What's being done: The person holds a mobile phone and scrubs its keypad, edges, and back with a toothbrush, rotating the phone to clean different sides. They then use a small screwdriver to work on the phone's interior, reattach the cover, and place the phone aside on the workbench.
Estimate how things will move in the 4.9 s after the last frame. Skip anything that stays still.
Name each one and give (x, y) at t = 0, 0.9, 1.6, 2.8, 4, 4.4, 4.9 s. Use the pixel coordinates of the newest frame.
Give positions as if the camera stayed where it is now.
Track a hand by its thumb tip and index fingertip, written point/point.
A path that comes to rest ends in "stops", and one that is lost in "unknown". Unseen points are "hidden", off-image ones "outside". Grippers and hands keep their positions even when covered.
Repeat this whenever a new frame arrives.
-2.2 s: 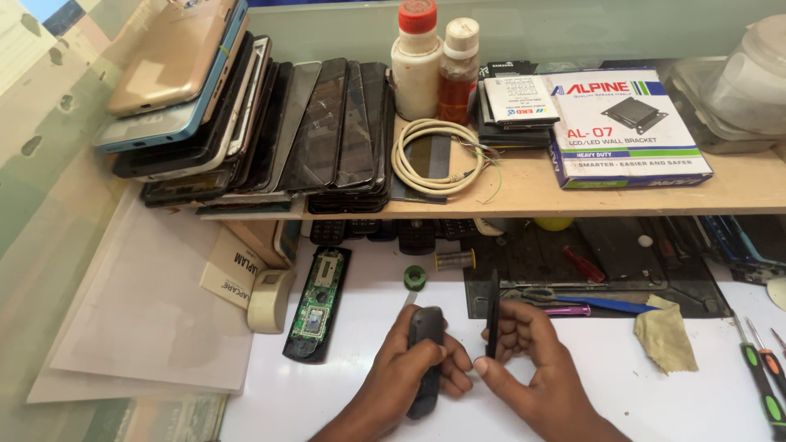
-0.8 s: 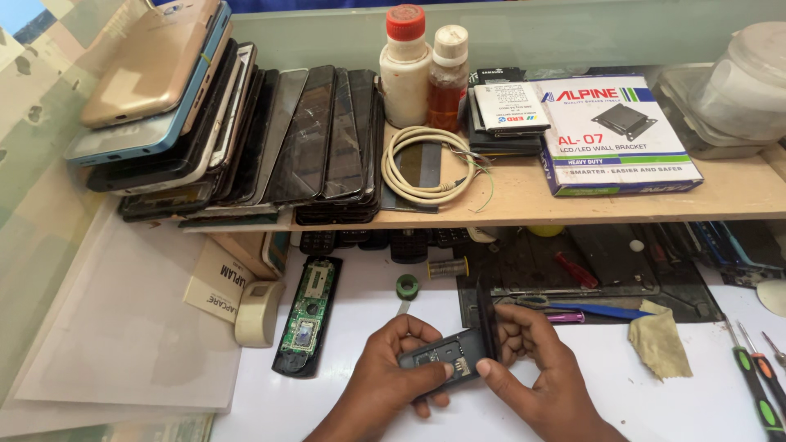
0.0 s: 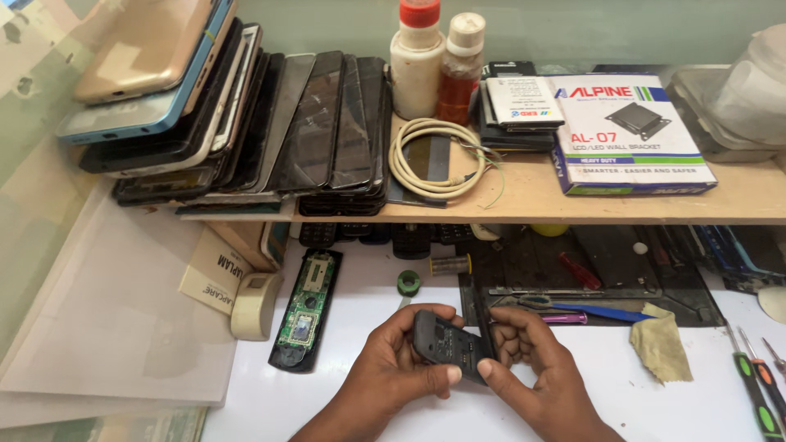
dark grey keypad phone: (454, 347) (454, 340) (448, 337) (422, 321) (425, 357) (424, 351) (449, 336)
black phone back cover: (483, 317) (482, 319) (481, 324) (514, 309) (464, 335) (474, 322) (467, 329)
left hand: (453, 373)/(450, 317) (444, 351)/(442, 297) (443, 355)/(440, 292) (419, 320)/(428, 309) (464, 365)/(447, 335) (402, 314)/(448, 303) (443, 344)/(444, 292)
right hand: (484, 366)/(493, 317) (496, 374)/(494, 324) (495, 379)/(493, 325) (560, 336)/(504, 308) (457, 400)/(480, 324) (468, 383)/(484, 320) (475, 393)/(480, 330)

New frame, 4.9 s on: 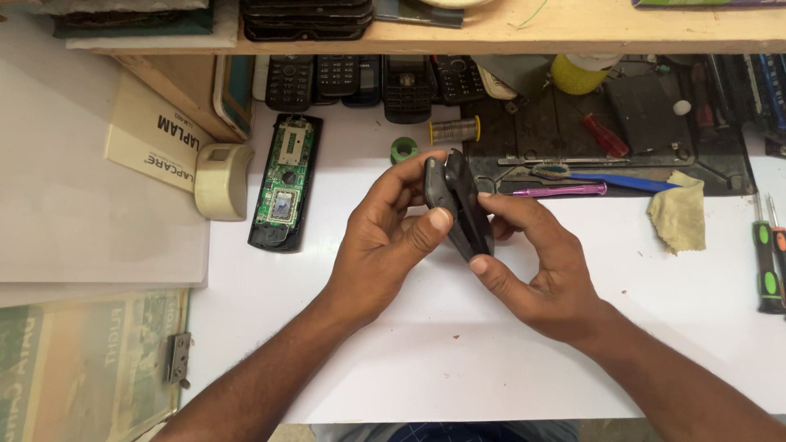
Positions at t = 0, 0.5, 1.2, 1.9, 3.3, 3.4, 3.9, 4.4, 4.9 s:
dark grey keypad phone: (450, 209) (453, 217) (449, 215) (460, 216) (462, 236) stops
black phone back cover: (468, 203) (461, 213) (453, 212) (463, 213) (463, 233) (464, 232) (467, 240) stops
left hand: (443, 216)/(444, 160) (450, 224)/(448, 167) (435, 195)/(451, 178) (430, 196)/(452, 183) (440, 208)/(448, 202) (440, 207)/(448, 201) (457, 221)/(456, 217) (463, 228)/(459, 226) (468, 232)/(459, 228)
right hand: (473, 266)/(483, 203) (469, 269)/(475, 208) (459, 265)/(466, 202) (476, 248)/(463, 229) (497, 238)/(472, 242) (498, 238)/(470, 241) (493, 240)/(473, 238) stops

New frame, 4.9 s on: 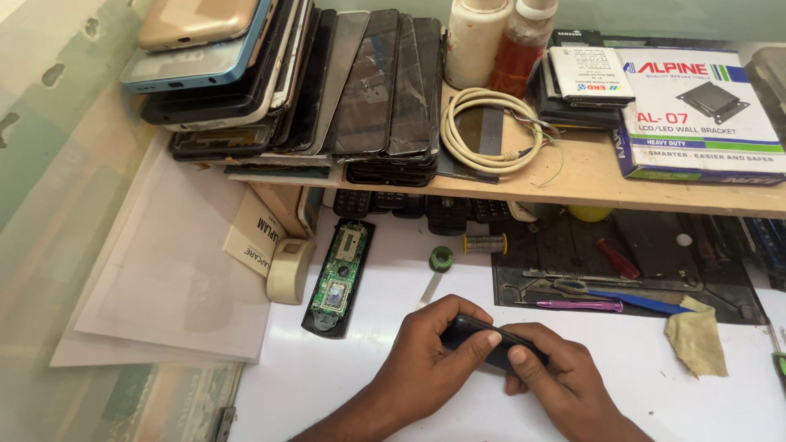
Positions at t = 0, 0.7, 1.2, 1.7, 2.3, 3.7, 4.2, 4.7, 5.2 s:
dark grey keypad phone: (494, 341) (494, 334) (492, 338) (501, 334) (499, 330) (501, 351) (505, 323) (512, 309) (485, 306)
black phone back cover: (494, 346) (494, 339) (492, 343) (501, 339) (498, 334) (501, 356) (505, 328) (512, 313) hidden
left hand: (495, 337)/(486, 332) (493, 330)/(484, 322) (496, 345)/(490, 334) (488, 345)/(488, 328) (494, 342)/(494, 321) (504, 365)/(494, 353) (492, 340)/(481, 327) (480, 311)/(471, 315) (449, 285)/(459, 278)
right hand: (515, 351)/(497, 342) (518, 352)/(506, 331) (519, 358)/(507, 333) (518, 356)/(513, 319) (515, 349)/(515, 319) (526, 348)/(516, 339) (537, 327)/(523, 314) (556, 305)/(532, 300) (504, 341)/(511, 297)

